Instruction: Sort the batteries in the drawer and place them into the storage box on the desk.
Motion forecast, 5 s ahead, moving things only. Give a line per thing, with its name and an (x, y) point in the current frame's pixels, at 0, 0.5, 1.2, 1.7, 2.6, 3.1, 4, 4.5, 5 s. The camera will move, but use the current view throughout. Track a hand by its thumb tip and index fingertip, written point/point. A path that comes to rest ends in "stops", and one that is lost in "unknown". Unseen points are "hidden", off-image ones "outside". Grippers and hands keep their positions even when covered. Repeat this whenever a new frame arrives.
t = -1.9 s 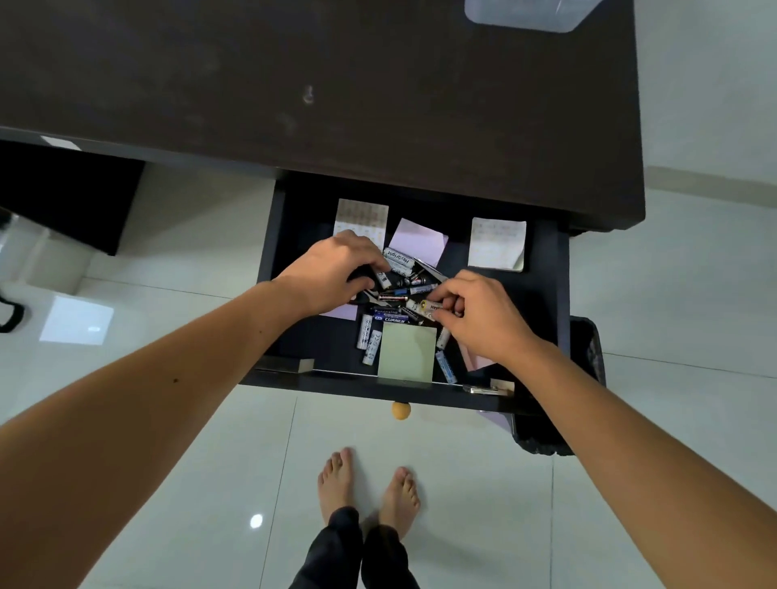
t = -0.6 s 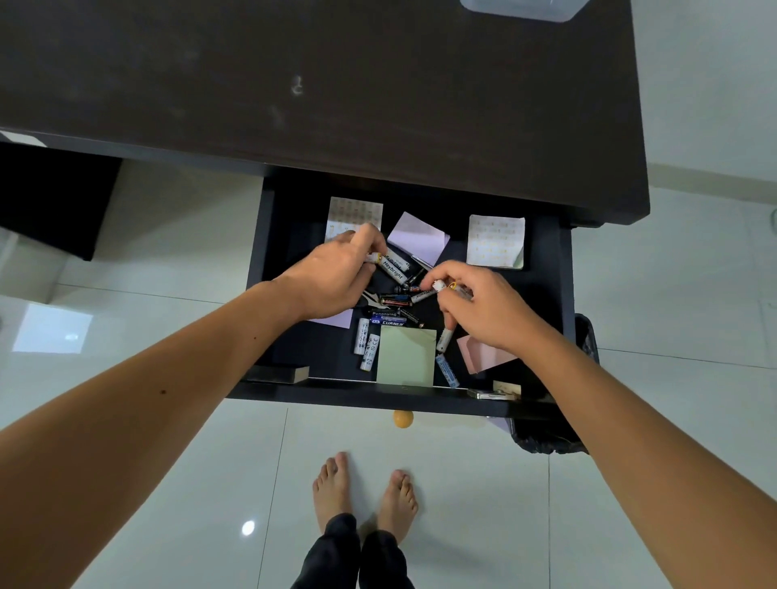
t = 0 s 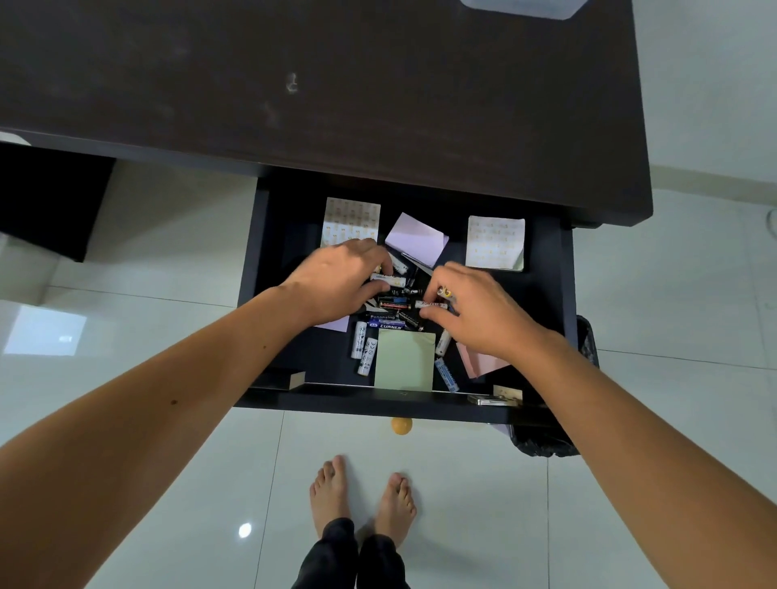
bunch of assorted batteries: (384, 279) (378, 245) (376, 261) (368, 269) (351, 268) (375, 281) (350, 271) (362, 292) (366, 301)
bunch of assorted batteries: (439, 299) (438, 287) (457, 303) (448, 306) (427, 285) (457, 287) (420, 293) (456, 305) (447, 301)
left hand: (386, 282)/(385, 266) (371, 252)/(393, 235) (387, 271)/(392, 249) (387, 276)/(379, 270) (378, 275)/(369, 274) (394, 301)/(402, 280) (369, 279)/(371, 266) (392, 317)/(376, 303) (390, 320)/(387, 309)
right hand: (421, 310)/(429, 301) (415, 294)/(415, 283) (432, 286)/(417, 273) (412, 275)/(426, 293) (410, 294)/(410, 285) (425, 293)/(429, 299) (397, 303)/(405, 299) (431, 292)/(414, 283) (415, 317)/(416, 314)

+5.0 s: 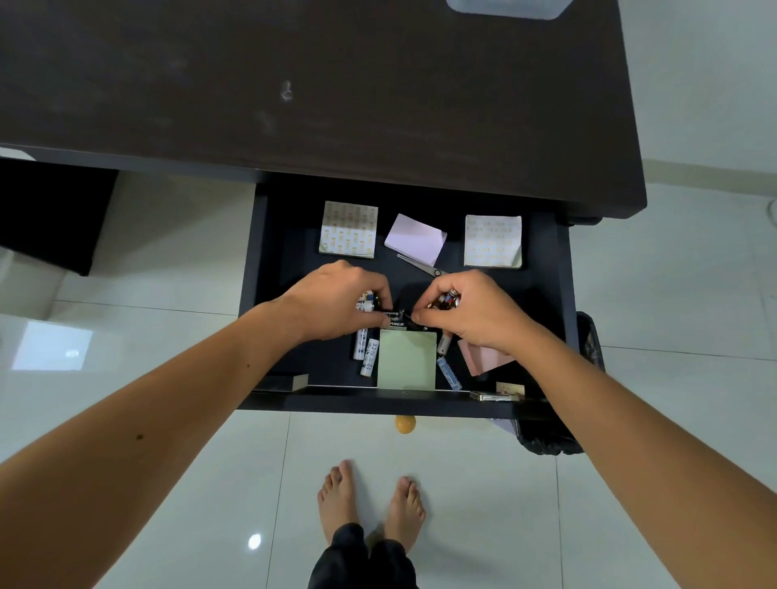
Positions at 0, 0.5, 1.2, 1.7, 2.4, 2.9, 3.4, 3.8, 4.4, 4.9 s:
bunch of assorted batteries: (367, 302) (361, 291) (372, 305) (377, 313) (383, 318) (384, 316) (374, 302) (351, 293) (339, 298) (344, 325)
bunch of assorted batteries: (447, 300) (436, 302) (468, 310) (462, 311) (447, 304) (438, 291) (455, 280) (472, 302) (464, 308) (472, 331)
left hand: (391, 321)/(387, 309) (382, 300)/(376, 287) (396, 326)/(397, 313) (392, 329)/(392, 312) (401, 332)/(406, 306) (398, 332)/(399, 311) (398, 311)/(398, 308) (383, 287)/(382, 298) (377, 288)/(371, 296) (364, 358)/(373, 325)
right hand: (416, 317)/(416, 313) (408, 315)/(414, 309) (433, 318)/(442, 315) (424, 319)/(427, 321) (417, 320)/(420, 313) (419, 302)/(421, 287) (432, 291)/(433, 280) (453, 324)/(449, 308) (444, 319)/(435, 302) (441, 358)/(461, 349)

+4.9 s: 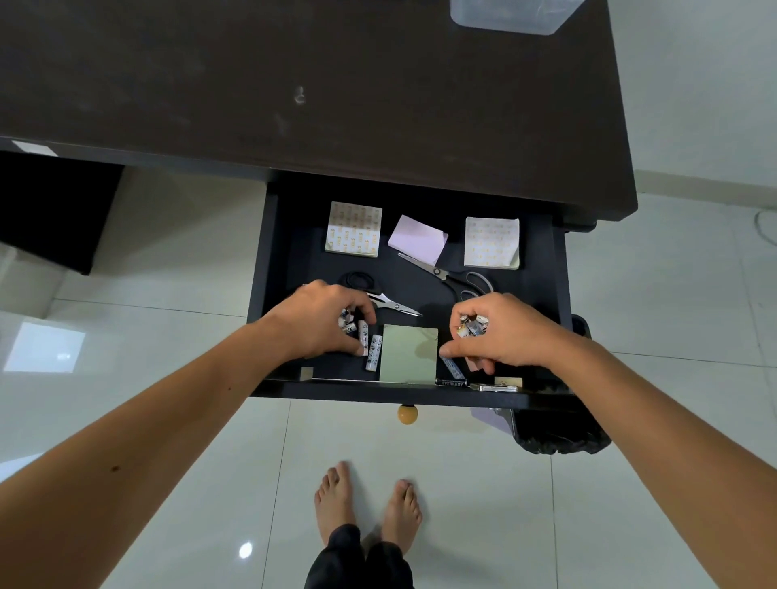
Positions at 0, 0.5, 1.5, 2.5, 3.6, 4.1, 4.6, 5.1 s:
bunch of assorted batteries: (348, 321) (348, 333) (347, 313) (354, 331) (354, 325) (284, 267) (281, 236) (191, 159)
bunch of assorted batteries: (472, 327) (460, 346) (473, 326) (467, 354) (469, 339) (516, 282) (533, 246) (374, 132)
left hand: (367, 352)/(376, 321) (357, 358)/(355, 334) (391, 309)/(381, 324) (379, 362)/(382, 341) (386, 359)/(374, 346) (317, 231)/(329, 236) (306, 192)/(319, 193) (193, 88)/(227, 110)
right hand: (441, 352)/(461, 344) (448, 368)/(473, 362) (445, 324)/(455, 336) (452, 379)/(440, 373) (448, 366)/(451, 363) (482, 261)/(468, 268) (493, 219)/(473, 219) (327, 84)/(308, 105)

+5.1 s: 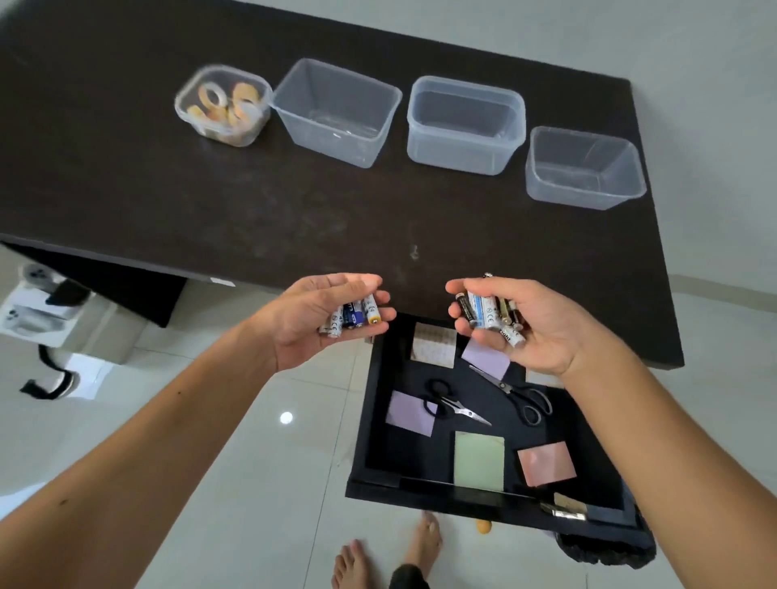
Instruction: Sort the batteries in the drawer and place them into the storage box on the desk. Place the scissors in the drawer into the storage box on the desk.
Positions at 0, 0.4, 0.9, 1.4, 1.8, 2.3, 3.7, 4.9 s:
bunch of assorted batteries: (351, 315) (304, 215) (303, 125) (314, 125) (324, 131) stops
bunch of assorted batteries: (490, 313) (408, 200) (382, 114) (360, 125) (356, 141) stops
left hand: (374, 282)/(383, 285) (315, 167)/(327, 177) (315, 80)/(316, 85) (322, 71)/(328, 80) (316, 48)/(323, 74) (311, 40)/(326, 59) (452, 416)/(465, 382) (457, 425)/(465, 391)
right hand: (465, 286)/(446, 291) (379, 159)/(363, 171) (350, 76)/(342, 81) (356, 89)/(350, 91) (364, 88)/(353, 81) (400, 81)/(389, 78) (527, 418)/(535, 390) (525, 416)/(528, 398)

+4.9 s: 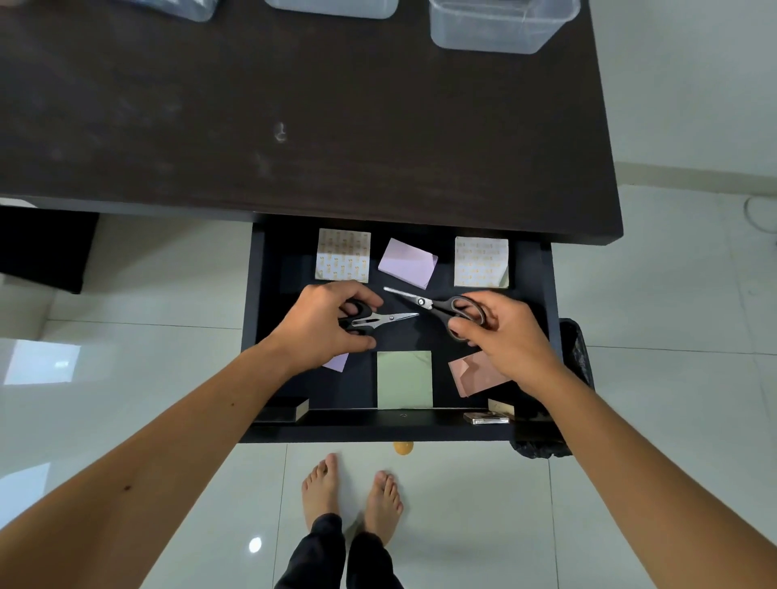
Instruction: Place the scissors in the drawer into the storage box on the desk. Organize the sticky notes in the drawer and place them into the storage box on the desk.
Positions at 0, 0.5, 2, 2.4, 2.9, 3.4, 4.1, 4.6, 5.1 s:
small black-handled scissors: (370, 319) (340, 260) outside outside outside outside hidden hidden hidden
large scissors with black and grey handles: (435, 305) (463, 281) outside outside outside outside hidden hidden hidden
green sticky note pad: (404, 379) (404, 379) (404, 379) (404, 379) (404, 379) (404, 379) (404, 379) (404, 379) (399, 351)
left hand: (373, 344)/(379, 305) (352, 295)/(342, 255) outside outside outside outside (339, 316)/(345, 301) (355, 333)/(358, 318) (373, 361)/(372, 319)
right hand: (451, 323)/(452, 303) (499, 285)/(490, 271) outside outside outside outside (439, 344)/(440, 318) (411, 379)/(406, 342) (410, 346)/(408, 326)

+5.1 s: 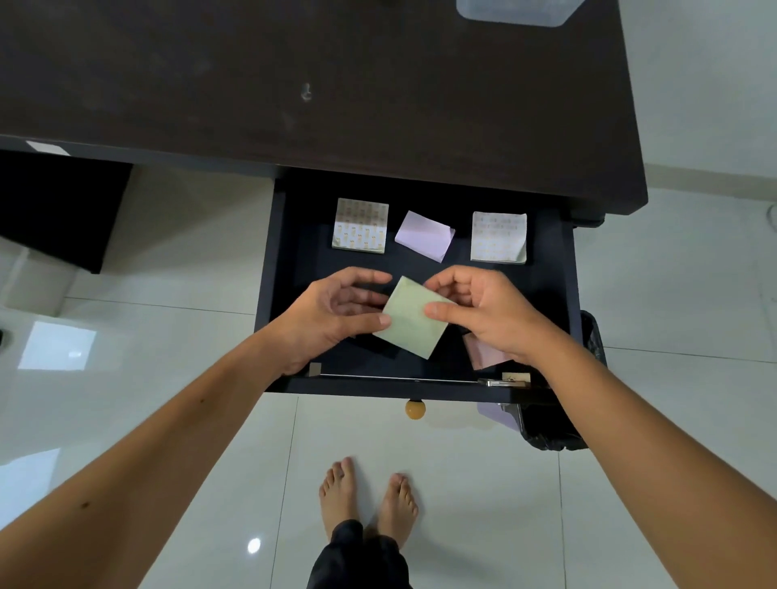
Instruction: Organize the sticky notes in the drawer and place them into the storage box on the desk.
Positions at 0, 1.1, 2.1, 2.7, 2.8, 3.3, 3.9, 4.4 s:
green sticky note pad: (413, 317) (384, 287) (384, 287) (381, 288) (373, 285) (352, 297) (357, 302) (359, 304)
white patterned sticky note pad: (499, 237) (468, 258) (422, 286) (386, 288) (377, 285) (355, 304) (358, 309) (361, 311)
white patterned sticky note pad: (361, 226) (361, 226) (361, 226) (361, 226) (361, 226) (361, 226) (365, 245) (376, 245)
left hand: (387, 323)/(387, 283) (371, 309)/(371, 284) (367, 306)/(370, 279) (373, 300)/(364, 255) (362, 297)/(354, 253) (340, 312)/(334, 265) (344, 320)/(340, 270) (346, 321)/(345, 272)
right hand: (424, 312)/(423, 292) (464, 284)/(467, 253) (427, 278)/(427, 253) (398, 263)/(400, 250) (409, 233)/(400, 241) (382, 274)/(370, 238) (369, 271)/(380, 216) (381, 271)/(394, 222)

